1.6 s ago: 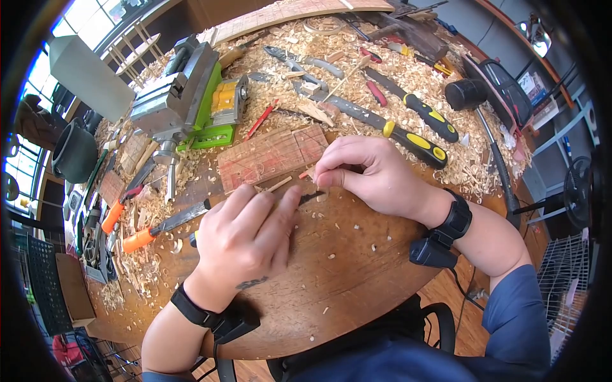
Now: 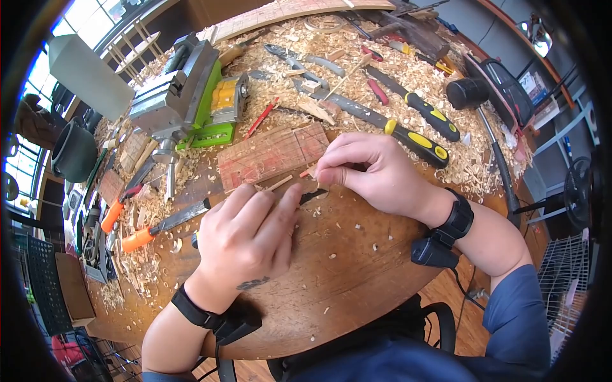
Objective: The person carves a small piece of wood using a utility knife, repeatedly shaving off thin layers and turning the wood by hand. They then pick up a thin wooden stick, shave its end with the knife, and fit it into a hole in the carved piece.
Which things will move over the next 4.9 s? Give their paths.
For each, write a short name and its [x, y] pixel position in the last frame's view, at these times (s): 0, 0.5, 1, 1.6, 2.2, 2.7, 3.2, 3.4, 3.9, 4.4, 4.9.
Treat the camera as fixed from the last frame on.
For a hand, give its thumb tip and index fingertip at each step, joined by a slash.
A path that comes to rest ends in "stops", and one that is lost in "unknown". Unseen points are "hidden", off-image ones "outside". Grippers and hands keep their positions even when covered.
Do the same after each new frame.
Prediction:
right hand: [321, 180]/[318, 175] [320, 182]/[312, 177] [319, 180]/[314, 176] [320, 180]/[316, 177] [322, 187]/[320, 185] [321, 189]/[309, 187] unknown

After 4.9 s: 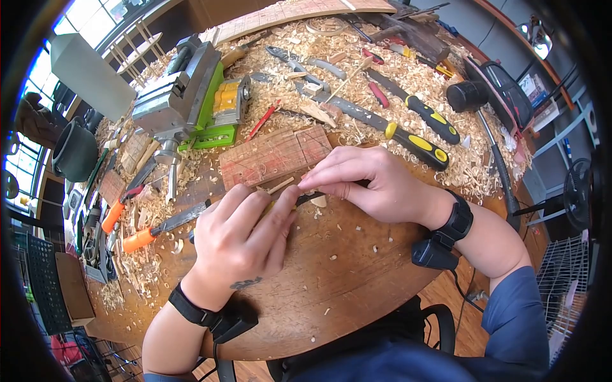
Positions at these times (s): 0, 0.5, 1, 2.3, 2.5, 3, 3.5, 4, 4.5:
left hand: [279, 221]/[291, 186] [285, 225]/[299, 197] [280, 220]/[295, 190] [287, 223]/[299, 195] [287, 224]/[300, 197] [286, 224]/[302, 196] [283, 220]/[299, 190] [287, 217]/[300, 191] [284, 218]/[296, 186]

